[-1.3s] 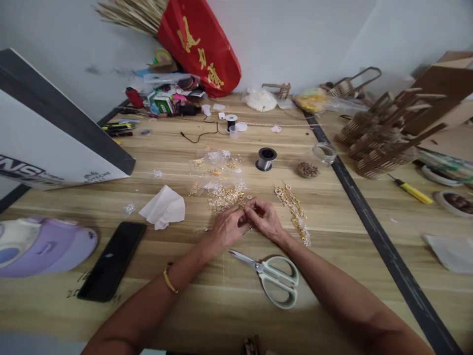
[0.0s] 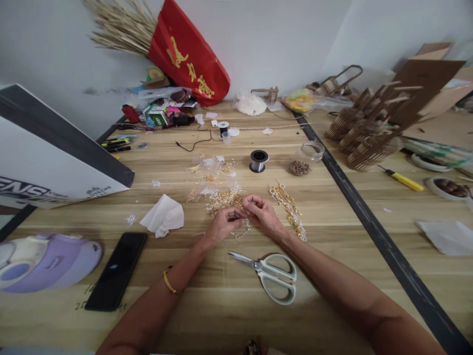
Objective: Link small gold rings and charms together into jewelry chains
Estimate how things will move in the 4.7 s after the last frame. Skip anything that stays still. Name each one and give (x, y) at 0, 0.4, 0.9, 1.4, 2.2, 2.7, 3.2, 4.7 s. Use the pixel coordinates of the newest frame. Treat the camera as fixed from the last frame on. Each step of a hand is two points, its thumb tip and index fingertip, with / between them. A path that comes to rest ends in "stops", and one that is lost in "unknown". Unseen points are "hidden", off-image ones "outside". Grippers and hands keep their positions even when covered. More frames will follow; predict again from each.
thin gold and white jewelry chain: (242, 227) (243, 227) (242, 228) (242, 230) (242, 229) (237, 225) (232, 225) (231, 227)
left hand: (249, 223)/(246, 220) (246, 217)/(245, 221) (247, 222)/(245, 228) (249, 227)/(251, 228) (250, 226)/(251, 227) (239, 216)/(239, 218) (235, 212)/(235, 216) (237, 215)/(236, 219)
right hand: (244, 203)/(247, 209) (244, 203)/(246, 208) (246, 203)/(242, 200) (245, 203)/(243, 203) (250, 196)/(256, 209) (249, 197)/(249, 199) (247, 203)/(241, 196) (242, 209)/(238, 210)

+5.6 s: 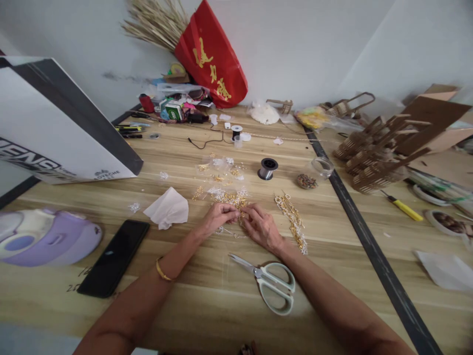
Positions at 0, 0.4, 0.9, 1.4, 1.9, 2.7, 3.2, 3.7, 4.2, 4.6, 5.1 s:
left hand: (243, 215)/(240, 217) (241, 211)/(239, 220) (241, 215)/(236, 227) (237, 222)/(243, 225) (240, 219)/(246, 219) (240, 222)/(249, 201) stops
right hand: (245, 220)/(239, 211) (245, 219)/(240, 218) (243, 218)/(246, 219) (240, 222)/(238, 221) (244, 218)/(243, 221) (241, 222)/(240, 224) (244, 216)/(243, 221) (244, 216)/(242, 219) (242, 221)/(241, 220) (240, 222)/(240, 222) (242, 222)/(242, 225)

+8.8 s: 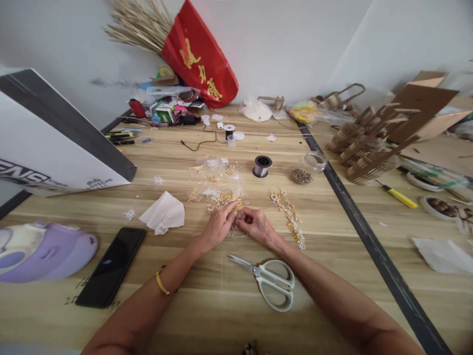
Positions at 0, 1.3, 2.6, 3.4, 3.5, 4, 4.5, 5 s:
left hand: (237, 211)/(241, 201) (235, 210)/(240, 199) (241, 214)/(239, 216) (236, 210)/(233, 213) (236, 209)/(233, 212) (235, 211)/(232, 214) (234, 212)/(233, 215) (238, 214)/(235, 217)
right hand: (238, 222)/(237, 225) (240, 218)/(240, 222) (238, 218)/(241, 223) (242, 216)/(242, 216) (241, 219)/(241, 218) (248, 222)/(247, 227) (249, 216)/(246, 218) (246, 211)/(247, 213)

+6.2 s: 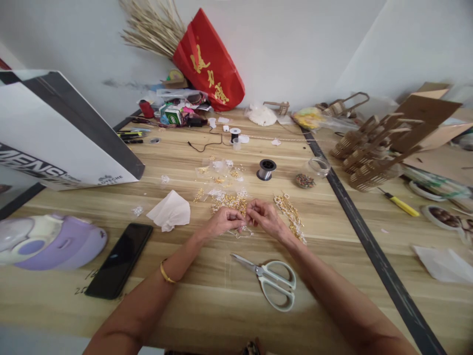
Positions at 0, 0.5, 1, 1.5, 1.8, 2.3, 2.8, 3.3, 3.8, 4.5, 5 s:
left hand: (249, 224)/(246, 227) (248, 225)/(246, 229) (245, 216)/(241, 219) (243, 216)/(241, 220) (241, 216)/(241, 220) (241, 219)/(243, 220) (243, 217)/(241, 220) (245, 219)/(242, 221) (245, 217)/(241, 220) stops
right hand: (246, 210)/(247, 215) (245, 211)/(246, 215) (254, 206)/(252, 198) (248, 214)/(243, 213) (248, 215)/(244, 217) (247, 216)/(243, 217) stops

